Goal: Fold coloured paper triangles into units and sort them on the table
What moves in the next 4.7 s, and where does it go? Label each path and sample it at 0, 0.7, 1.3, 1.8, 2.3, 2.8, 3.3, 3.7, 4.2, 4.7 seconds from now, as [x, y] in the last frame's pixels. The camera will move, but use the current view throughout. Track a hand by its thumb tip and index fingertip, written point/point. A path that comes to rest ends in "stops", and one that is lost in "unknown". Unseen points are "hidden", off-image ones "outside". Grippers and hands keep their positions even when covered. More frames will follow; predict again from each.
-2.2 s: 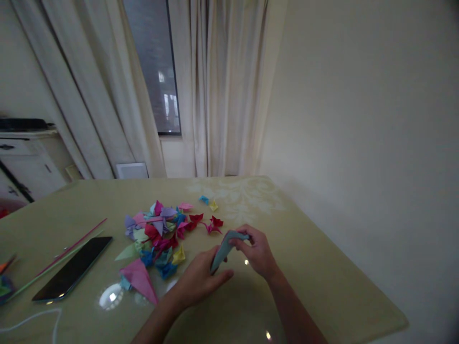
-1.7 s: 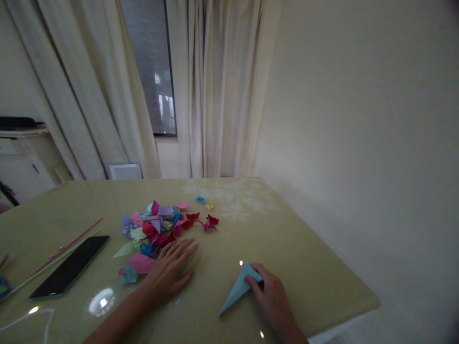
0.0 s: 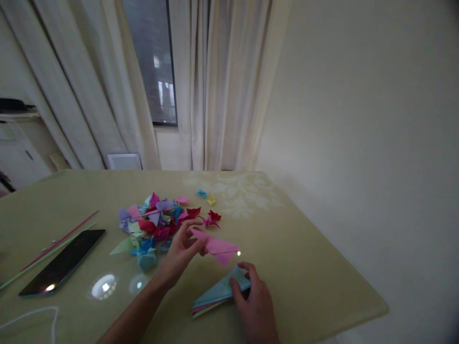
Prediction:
stack of folded paper triangles with light blue top: [223, 291] [218, 296] [230, 286] [230, 273] [212, 265] [236, 279] [235, 270] [234, 263] [248, 294] [241, 295]
pink folded paper triangle: [217, 248] [242, 278] [249, 262] [241, 266] [230, 269] [232, 267] [232, 269] [237, 270] [245, 280] [241, 280]
magenta origami unit: [209, 223] [209, 223] [209, 223] [209, 223] [209, 223] [209, 223] [209, 223] [208, 224] [229, 224] [239, 213]
red origami unit: [214, 217] [214, 217] [214, 217] [214, 217] [214, 217] [214, 217] [214, 217] [213, 214] [230, 214] [247, 213]
left hand: [206, 237]/[203, 226] [226, 266]/[220, 265] [214, 310]/[225, 281] [215, 270]/[220, 264] [218, 272]/[219, 261] [220, 263]/[219, 268] [221, 276]/[222, 265] [222, 277]/[226, 266] [231, 292]/[229, 282] [206, 239]/[209, 240]
right hand: [235, 279]/[237, 267] [252, 282]/[261, 260] [263, 273]/[261, 266] [258, 266]/[252, 272] [238, 266]/[238, 276] [229, 274]/[240, 250] [229, 262]/[234, 242] [206, 234]/[201, 218] [228, 231]/[225, 222] [243, 213]/[241, 208]

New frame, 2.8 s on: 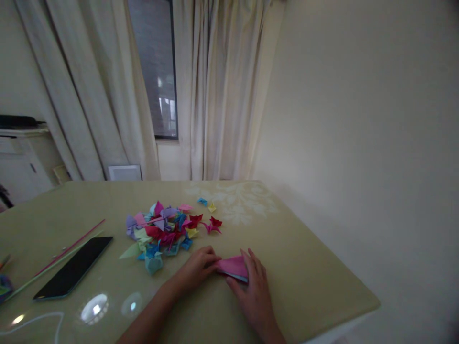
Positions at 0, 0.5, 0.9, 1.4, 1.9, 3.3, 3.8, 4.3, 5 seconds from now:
stack of folded paper triangles with light blue top: [238, 278] [236, 270] [235, 264] [249, 292] [243, 293] stops
pink folded paper triangle: [234, 267] [234, 269] [239, 272] [246, 280] stops
magenta origami unit: [210, 227] [210, 227] [210, 229] [230, 229] [239, 218] [232, 223] stops
red origami unit: [216, 223] [216, 223] [215, 220] [231, 219] [246, 218] hidden [242, 221] [238, 219] [232, 238]
yellow origami unit: [191, 232] [191, 232] [191, 232] [191, 232] [191, 232] [194, 232] [218, 249] stops
blue origami unit: [186, 244] [186, 244] [186, 244] [186, 244] [186, 244] [186, 244] [186, 244] [186, 244] [203, 244]
left hand: [222, 264]/[222, 270] [223, 277]/[224, 267] [225, 279]/[228, 269] [233, 292]/[231, 284] [209, 241]/[212, 243] [192, 236]/[194, 234] [212, 252]/[216, 251] [210, 254]/[215, 247] [194, 245]/[198, 244]
right hand: [231, 275]/[240, 251] [231, 263]/[235, 244] [209, 238]/[203, 223] [229, 235]/[226, 227] [243, 218]/[240, 213] [241, 228]/[232, 214] [244, 225]/[241, 223] [242, 220]/[242, 221] [225, 246]/[229, 241]

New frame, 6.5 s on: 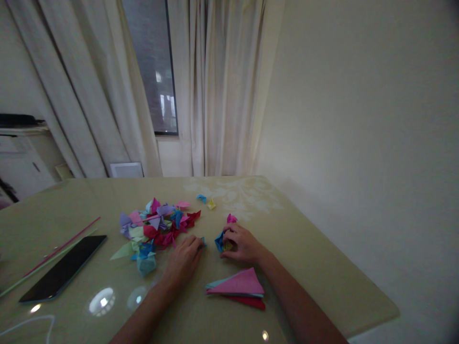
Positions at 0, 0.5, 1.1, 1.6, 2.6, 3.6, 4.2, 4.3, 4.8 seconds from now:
yellow origami unit: [228, 246] hidden hidden hidden [248, 249] [247, 238] [245, 242] [245, 243] [243, 247]
blue origami unit: [220, 243] [224, 245] [233, 245] [238, 242] [241, 243] [240, 240] stops
light blue origami unit: [202, 242] [216, 246] [226, 246] [230, 244] [231, 245] [231, 245] [231, 230] [231, 232] [231, 235]
red origami unit: [190, 223] [190, 223] [195, 228] [217, 243] [223, 244] [225, 242] [224, 237] [224, 236] [224, 233]
pink origami unit: hidden hidden hidden [192, 227] [192, 227] [216, 241] [217, 239] stops
red origami unit: [194, 215] [194, 215] [194, 215] [194, 215] [196, 216] hidden hidden hidden [213, 237]
left hand: [199, 248]/[204, 249] [200, 253]/[213, 246] [197, 231]/[197, 225] [212, 248]/[220, 234] [193, 229]/[200, 213] [222, 243]/[223, 232] [231, 243]/[231, 223] [231, 245]/[231, 222] [206, 235]/[208, 229]
right hand: [221, 259]/[223, 245] [218, 260]/[214, 242] [223, 257]/[224, 243] [227, 253]/[228, 240] [239, 219]/[238, 221] [235, 255]/[233, 227] [225, 232]/[231, 218] [226, 234]/[231, 218] [231, 228]/[232, 224]

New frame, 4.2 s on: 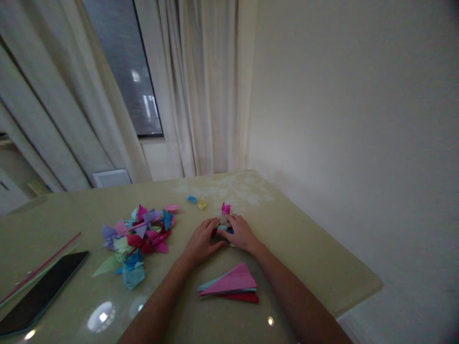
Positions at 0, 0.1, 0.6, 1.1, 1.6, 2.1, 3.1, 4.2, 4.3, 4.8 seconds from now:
magenta origami unit: hidden hidden [154, 240] [179, 238] [206, 236] [208, 237] [242, 209] stops
red origami unit: hidden hidden hidden hidden [165, 232] [165, 232] [176, 231] [206, 240] [222, 231] [238, 232]
left hand: [223, 241]/[222, 221] [223, 243]/[222, 220] [196, 237]/[199, 230] [151, 240]/[158, 237] [199, 242]/[203, 234] [203, 244]/[206, 236] [176, 237]/[182, 235] [199, 240]/[204, 237] [189, 235]/[192, 230] [174, 235]/[172, 224]
right hand: [217, 231]/[223, 216] [218, 233]/[223, 216] [222, 226]/[223, 222] [229, 216]/[231, 220] [209, 243]/[208, 231] [208, 247]/[204, 237] [243, 210]/[245, 212] [206, 246]/[206, 239] [214, 236]/[214, 231] [244, 213]/[248, 216]

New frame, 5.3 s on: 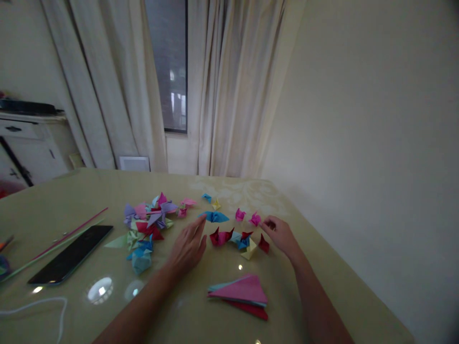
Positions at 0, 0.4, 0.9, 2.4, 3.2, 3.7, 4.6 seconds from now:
blue origami unit: [214, 217] [230, 237] [274, 218] [265, 223] stops
pink origami unit: [182, 213] [182, 213] [184, 213] [273, 214] [275, 244] stops
purple folded paper triangle: hidden hidden hidden hidden [189, 212] [210, 253] [210, 253]
small purple origami unit: hidden hidden hidden hidden hidden [192, 224] [177, 211]
left hand: [203, 236]/[207, 217] [215, 253]/[229, 237] [186, 230]/[187, 215] [171, 228]/[164, 221] [188, 226]/[193, 224] [189, 234]/[202, 228] [179, 214]/[171, 205]
right hand: [257, 223]/[261, 229] [232, 239]/[228, 239] [274, 216]/[273, 218] [273, 212]/[271, 214] [264, 224]/[268, 230] [234, 236]/[233, 231] [234, 237]/[231, 234]

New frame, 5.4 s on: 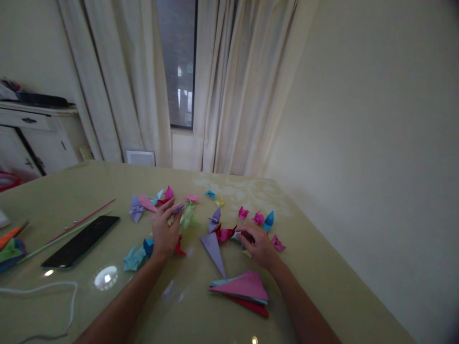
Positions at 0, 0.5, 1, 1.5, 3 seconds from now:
purple folded paper triangle: [212, 248] [212, 248] [212, 248] [212, 248] [171, 239]
small purple origami unit: [177, 210] [173, 207] [228, 238] [229, 240] [278, 232]
left hand: [181, 210]/[182, 206] [181, 209]/[174, 205] [226, 243]/[227, 237] [225, 243]/[228, 238] [199, 233]/[207, 229]
right hand: [238, 234]/[234, 233] [238, 234]/[235, 233] [234, 238]/[232, 237] [231, 240]/[232, 241] [288, 222]/[290, 220]

